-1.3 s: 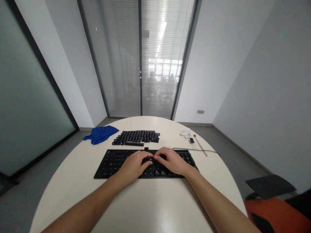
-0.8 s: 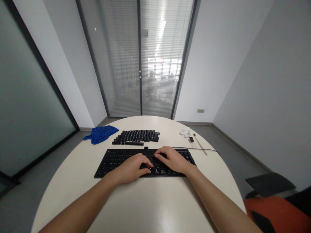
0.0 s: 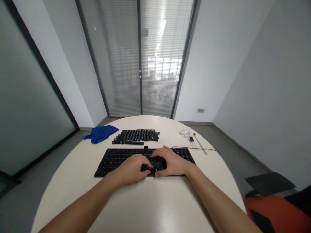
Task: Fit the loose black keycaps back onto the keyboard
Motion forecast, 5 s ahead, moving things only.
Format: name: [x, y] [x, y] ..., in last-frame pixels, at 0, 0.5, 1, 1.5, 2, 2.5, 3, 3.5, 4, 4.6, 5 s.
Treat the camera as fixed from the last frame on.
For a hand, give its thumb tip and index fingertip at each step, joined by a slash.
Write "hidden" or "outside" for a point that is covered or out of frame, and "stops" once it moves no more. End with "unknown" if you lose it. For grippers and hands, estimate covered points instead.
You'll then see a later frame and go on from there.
black keyboard: [147, 162] [147, 162] [147, 162] [147, 162] [147, 162] [150, 163] [152, 163] stops
small black keycap: [146, 148] [146, 148] [146, 148] [146, 148] [146, 148] [146, 147] [147, 147] [154, 148] [153, 153] [151, 161] [152, 168]
left hand: [149, 171]/[153, 170] [148, 171]/[152, 169] [151, 171]/[154, 174] [150, 166]/[151, 159] [149, 168]/[149, 158] [147, 153]/[148, 148] [147, 152]/[149, 149] [148, 152]/[154, 150] [152, 156]/[154, 151] [151, 164]/[152, 162] [150, 172]/[151, 170]
right hand: [156, 177]/[150, 158] [156, 178]/[150, 159] [153, 174]/[150, 159] [152, 175]/[149, 158] [153, 176]/[149, 157] [157, 176]/[153, 158] [159, 177]/[155, 159] [156, 156]/[154, 146] [153, 155]/[155, 154] [153, 163]/[153, 164] [156, 166]/[152, 168]

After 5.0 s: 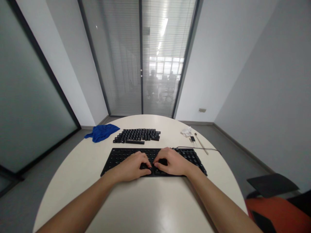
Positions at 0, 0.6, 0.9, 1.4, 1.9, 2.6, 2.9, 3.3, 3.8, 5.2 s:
long black spacebar keycap: [135, 142] [135, 142] [135, 142] [135, 142] [135, 142] [135, 142] [135, 142] [137, 143] [137, 142] [146, 161]
left hand: [151, 172]/[152, 170] [150, 171]/[151, 170] [149, 171]/[151, 169] [151, 168]/[151, 171] [151, 167]/[151, 171] [151, 169]/[147, 149] [151, 169]/[147, 149] [138, 145]/[140, 143] [140, 143]/[142, 143] [139, 163]/[142, 161]
right hand: [156, 165]/[153, 167] [154, 171]/[152, 170] [154, 172]/[152, 170] [156, 173]/[152, 171] [154, 173]/[153, 168] [154, 177]/[150, 153] [155, 177]/[150, 154] [157, 177]/[152, 154] [160, 177]/[154, 154] [152, 163]/[150, 160]

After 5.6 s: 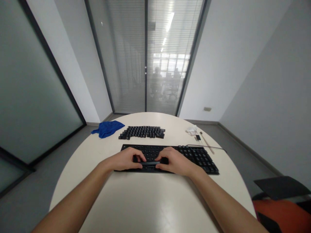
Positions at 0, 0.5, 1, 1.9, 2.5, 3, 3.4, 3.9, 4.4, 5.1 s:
long black spacebar keycap: [150, 163] [150, 166] [150, 167] [148, 168] [148, 169] [150, 168] stops
small black keycap: [128, 138] [128, 138] [128, 138] [128, 138] [128, 138] [128, 138] [127, 138] [128, 139] [140, 146] [145, 156]
left hand: [141, 168]/[146, 164] [140, 169]/[146, 164] [141, 170]/[145, 165] [142, 167]/[143, 167] [139, 168]/[142, 167] [129, 139]/[131, 138] [127, 140]/[130, 136] [128, 139]/[131, 138] [141, 149]/[143, 140] [145, 156]/[146, 149]
right hand: [157, 167]/[157, 163] [158, 170]/[155, 165] [159, 169]/[154, 165] [158, 170]/[155, 169] [158, 170]/[155, 170] [162, 168]/[159, 168] [162, 167]/[159, 167] [161, 167]/[160, 168] [156, 160]/[157, 159] [148, 161]/[146, 156]

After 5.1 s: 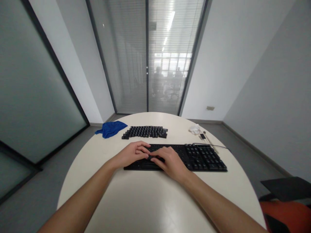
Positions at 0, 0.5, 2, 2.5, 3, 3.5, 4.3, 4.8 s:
black keyboard: [173, 158] [173, 158] [173, 158] [173, 158] [173, 158] [172, 158] [180, 165] [192, 172]
small black keycap: [149, 156] [141, 163] [139, 165] [139, 166] [138, 167] [138, 167] [141, 172] [151, 177]
left hand: [149, 156]/[150, 148] [140, 151]/[142, 150] [138, 146]/[140, 147] [139, 148]/[141, 148] [138, 151]/[141, 149] [138, 151]/[142, 149] [147, 155]/[149, 154] [151, 164]/[159, 158]
right hand: [152, 161]/[150, 156] [142, 165]/[139, 162] [141, 167]/[139, 165] [141, 168]/[138, 167] [144, 170]/[137, 168] [145, 168]/[137, 167] [147, 174]/[141, 173] [156, 180]/[150, 176]

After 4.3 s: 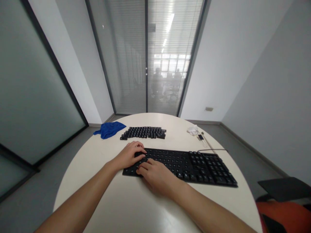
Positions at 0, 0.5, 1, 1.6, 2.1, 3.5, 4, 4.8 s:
black keyboard: [177, 166] [188, 173] [188, 165] [182, 158] stops
small black keycap: [138, 173] [148, 178] [154, 175] [151, 170] stops
small black keycap: [125, 138] [125, 138] [125, 138] [125, 138] [125, 139] [142, 158] [144, 165] [145, 166]
left hand: [144, 156]/[146, 154] [149, 164]/[157, 158] [152, 161]/[158, 155] [149, 156]/[152, 151] [126, 141]/[128, 138] [143, 161]/[145, 159] [145, 168]/[146, 165] [144, 166]/[145, 165]
right hand: [144, 175]/[139, 173] [153, 180]/[147, 177] [162, 176]/[152, 173] [160, 172]/[149, 169] [152, 171]/[148, 166] [154, 158]/[150, 156] [154, 159]/[151, 158] [154, 160]/[151, 160]

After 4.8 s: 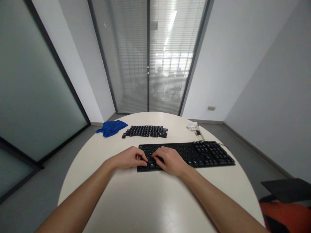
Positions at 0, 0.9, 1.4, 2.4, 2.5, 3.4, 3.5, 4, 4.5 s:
small black keycap: [123, 137] [123, 137] [123, 137] [123, 137] [123, 137] [124, 137] [125, 138] [132, 138] [149, 152]
left hand: [147, 165]/[147, 164] [148, 168]/[147, 168] [146, 165]/[147, 158] [144, 162]/[145, 155] [141, 149]/[141, 148] [123, 139]/[125, 137] [124, 140]/[126, 138] [131, 140]/[133, 138] [148, 155]/[150, 150]
right hand: [156, 158]/[153, 159] [152, 169]/[149, 167] [152, 170]/[149, 169] [152, 169]/[149, 168] [153, 168]/[149, 168] [153, 169]/[149, 168] [153, 169]/[149, 168] [152, 167]/[149, 167] [153, 157]/[151, 154]

